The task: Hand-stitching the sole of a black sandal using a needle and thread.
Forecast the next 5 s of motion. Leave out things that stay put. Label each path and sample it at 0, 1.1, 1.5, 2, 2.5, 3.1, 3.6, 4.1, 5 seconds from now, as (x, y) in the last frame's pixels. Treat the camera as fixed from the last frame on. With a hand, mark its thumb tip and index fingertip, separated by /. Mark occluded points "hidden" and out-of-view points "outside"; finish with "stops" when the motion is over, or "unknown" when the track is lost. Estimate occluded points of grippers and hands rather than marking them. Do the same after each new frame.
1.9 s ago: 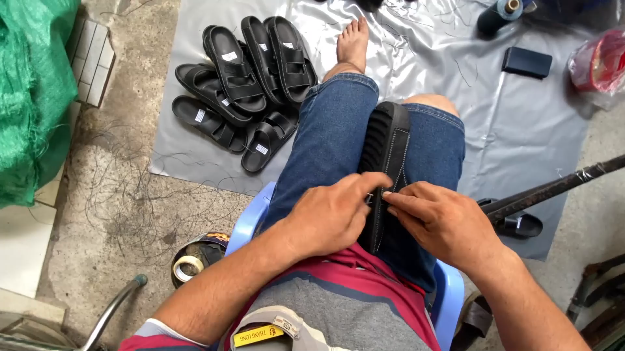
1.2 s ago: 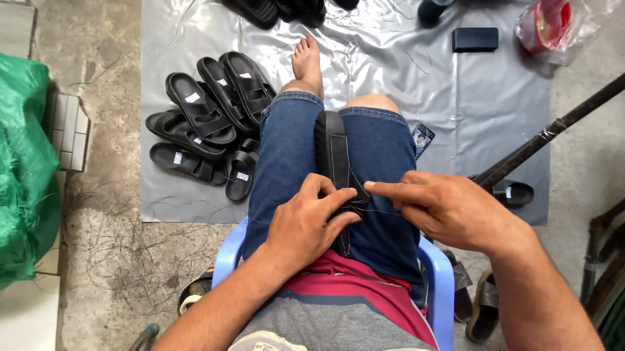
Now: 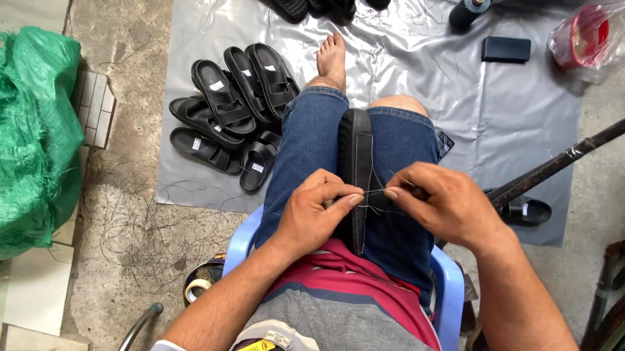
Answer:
stitching awl needle: (388, 191) (410, 182) (372, 198) (371, 195) (387, 227) (367, 199) (367, 198) (365, 199) (362, 195)
thin sewing thread: (372, 198) (376, 210) (360, 205) (350, 203) (312, 203) (341, 203) (340, 204) (341, 205) (336, 200)
left hand: (356, 197)/(361, 189) (333, 224)/(348, 199) (304, 226)/(316, 242) (340, 212)/(345, 184) (236, 161)/(258, 158) (350, 222)/(348, 167) (350, 224)/(348, 168) (355, 222)/(353, 169) (355, 219)/(349, 160)
right hand: (390, 192)/(390, 187) (408, 198)/(401, 174) (366, 198)/(366, 189) (366, 195)/(365, 188) (381, 242)/(376, 220) (392, 208)/(364, 195) (392, 207)/(362, 195) (388, 212)/(365, 195) (373, 203)/(365, 192)

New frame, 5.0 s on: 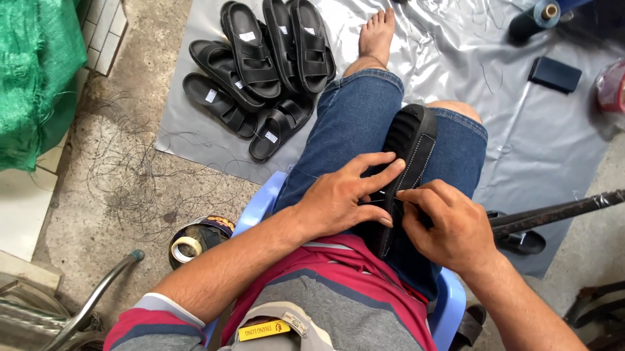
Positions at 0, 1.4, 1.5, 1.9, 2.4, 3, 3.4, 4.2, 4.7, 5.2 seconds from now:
black sandal with white stitching: (402, 175) (405, 180) (405, 180) (401, 182) (406, 182) (406, 183) (424, 192) (412, 190) (407, 185) (404, 186)
stitching awl needle: (398, 198) (400, 202) (403, 201) (404, 201) (402, 202) (434, 203) (429, 234) (466, 218) (423, 199) (419, 202)
thin sewing thread: (377, 200) (378, 204) (380, 205) (367, 207) (388, 201) (420, 219) (414, 221) (416, 225) (402, 204) (386, 201)
left hand: (392, 224)/(403, 160) (396, 231)/(403, 166) (400, 232)/(403, 161) (335, 211)/(339, 212) (380, 208)/(388, 187) (410, 228)/(422, 188) (393, 221)/(401, 216) (373, 218)/(391, 192) (356, 211)/(348, 238) (371, 206)/(394, 183)
right hand: (407, 208)/(403, 195) (411, 207)/(404, 197) (417, 212)/(406, 203) (422, 216)/(406, 202) (414, 218)/(403, 199) (464, 241)/(440, 199) (423, 238)/(422, 239) (455, 230)/(468, 200) (417, 196)/(417, 189) (413, 203)/(414, 195)

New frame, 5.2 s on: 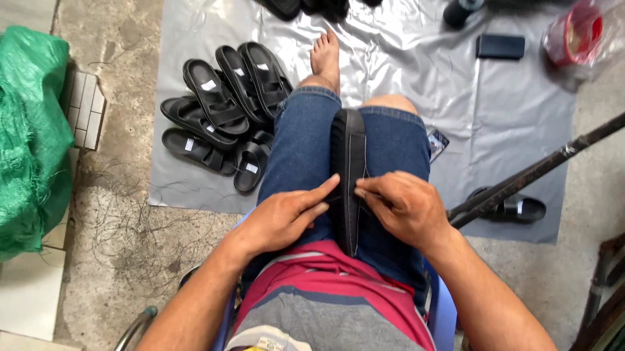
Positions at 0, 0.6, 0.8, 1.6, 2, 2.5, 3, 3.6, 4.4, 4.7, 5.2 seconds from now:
stitching awl needle: (364, 190) (360, 189) (359, 188) (357, 189) (362, 182) (361, 185) (382, 183) (375, 189) (372, 181) (369, 180) (372, 191)
thin sewing thread: (336, 197) (328, 198) (330, 197) (329, 196) (334, 191) (339, 184) (365, 194) (362, 193) (351, 194) (330, 195) (321, 187)
left hand: (324, 205)/(340, 179) (338, 211)/(334, 159) (343, 209)/(338, 156) (346, 208)/(338, 153) (354, 202)/(343, 148) (340, 205)/(349, 199) (332, 196)/(362, 168) (351, 189)/(354, 182) (326, 205)/(328, 203) (314, 199)/(328, 174) (282, 182)/(294, 187)
right hand: (360, 193)/(358, 185) (387, 200)/(364, 189) (386, 201)/(359, 188) (379, 200)/(360, 189) (374, 192)/(365, 184) (373, 194)/(361, 182) (416, 208)/(382, 180) (371, 195)/(371, 202) (371, 188)/(370, 179) (364, 183)/(364, 175) (371, 211)/(368, 178)

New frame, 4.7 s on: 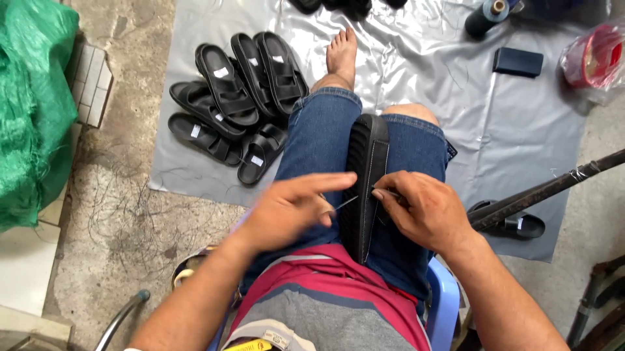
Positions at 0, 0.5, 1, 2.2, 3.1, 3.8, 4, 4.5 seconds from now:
stitching awl needle: (385, 191) (388, 203) (379, 194) (375, 191) (370, 195) (372, 194) (373, 193) (420, 180)
thin sewing thread: (346, 203) (338, 195) (346, 199) (346, 194) (343, 199) (349, 195) (354, 191) (390, 190)
left hand: (331, 207)/(347, 183) (298, 186)/(309, 192) (359, 213)/(362, 162) (366, 210)/(362, 155) (359, 217)/(358, 162) (336, 211)/(344, 209) (344, 197)/(346, 181) (354, 201)/(380, 178)
right hand: (379, 193)/(380, 186) (386, 223)/(384, 189) (406, 205)/(374, 189) (383, 199)/(375, 190) (386, 201)/(373, 194) (386, 205)/(371, 191) (384, 208)/(371, 190) (451, 205)/(422, 180)

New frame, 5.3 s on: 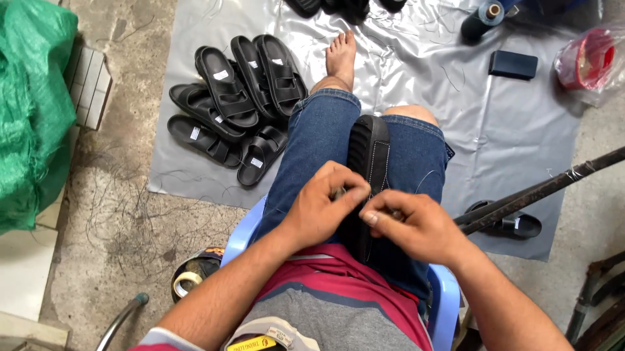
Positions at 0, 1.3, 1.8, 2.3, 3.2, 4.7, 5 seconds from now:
stitching awl needle: (383, 211) (390, 196) (382, 189) (387, 200) (373, 190) stops
thin sewing thread: (368, 200) (370, 204) (347, 194) (339, 195) (343, 197) (341, 191) (354, 189)
left hand: (364, 193)/(369, 185) (339, 205)/(348, 192) (355, 229)/(350, 178) (294, 184)/(304, 199) (356, 206)/(353, 158) (325, 208)/(327, 209) (345, 197)/(345, 180)
right hand: (368, 219)/(363, 217) (394, 196)/(389, 188) (376, 191)/(374, 181) (386, 221)/(380, 183) (401, 204)/(373, 188) (388, 200)/(369, 185) (383, 202)/(370, 186)

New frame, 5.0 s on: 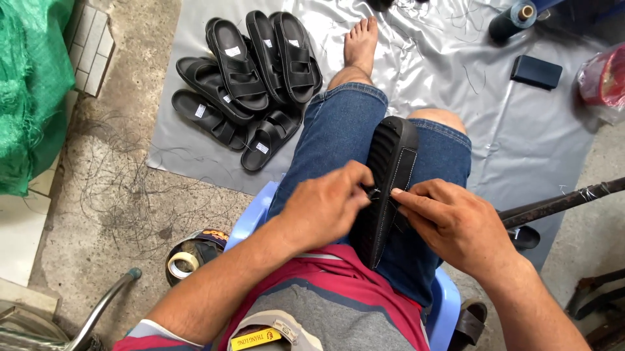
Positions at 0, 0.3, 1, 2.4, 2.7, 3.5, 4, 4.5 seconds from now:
stitching awl needle: (394, 196) (397, 195) (411, 203) (415, 195) (415, 191) (399, 192) stops
thin sewing thread: (375, 193) (391, 198) (398, 201) (372, 209) (372, 195) (369, 193) (366, 192) (372, 193)
left hand: (364, 201)/(366, 183) (358, 201)/(397, 178) (386, 205)/(388, 198) (360, 227)/(375, 239) (376, 228)/(382, 175) (373, 207)/(383, 157) (379, 212)/(385, 155) (386, 210)/(390, 156)
right hand: (404, 209)/(393, 192) (425, 228)/(398, 192) (415, 196)/(414, 202) (405, 195)/(406, 189) (402, 190)/(404, 182) (424, 207)/(397, 188) (427, 205)/(396, 187) (416, 203)/(396, 185)

